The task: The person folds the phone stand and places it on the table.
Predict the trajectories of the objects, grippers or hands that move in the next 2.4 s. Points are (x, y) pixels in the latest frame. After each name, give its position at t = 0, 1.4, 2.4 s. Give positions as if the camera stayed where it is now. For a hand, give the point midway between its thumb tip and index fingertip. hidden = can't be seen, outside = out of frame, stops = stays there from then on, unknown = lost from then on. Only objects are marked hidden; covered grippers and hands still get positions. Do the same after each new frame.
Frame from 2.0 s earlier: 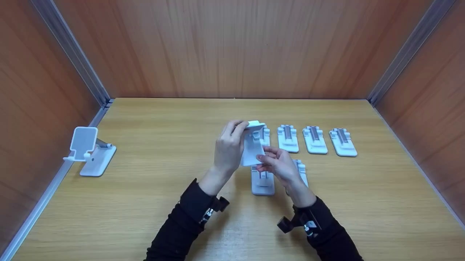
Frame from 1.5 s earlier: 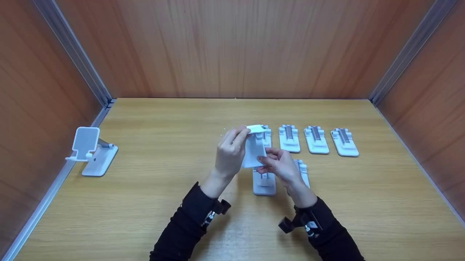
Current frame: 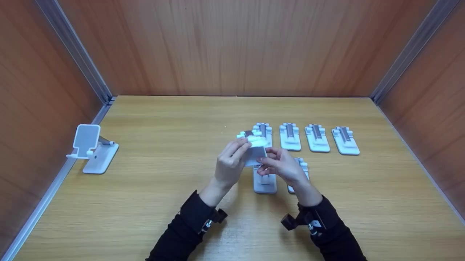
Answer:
white folding phone stand: (254, 147) (263, 137) (264, 136)
right hand: (254, 155) (268, 145) (270, 147)

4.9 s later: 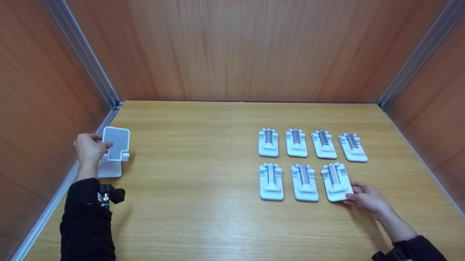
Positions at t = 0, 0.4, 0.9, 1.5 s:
white folding phone stand: (114, 151) (148, 140) (201, 142) (250, 148)
left hand: (105, 140) (138, 131) (191, 134) (240, 141)
right hand: (345, 190) (344, 195) (346, 196) (297, 170)

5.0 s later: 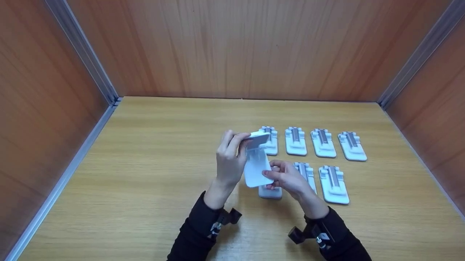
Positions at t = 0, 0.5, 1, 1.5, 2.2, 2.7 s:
white folding phone stand: (257, 158) (263, 157) (274, 151) (273, 149) (280, 143) (281, 140)
left hand: (246, 137) (253, 144) (264, 154) (265, 153) (270, 145) (266, 145)
right hand: (259, 171) (263, 165) (274, 156) (274, 158) (285, 149) (286, 149)

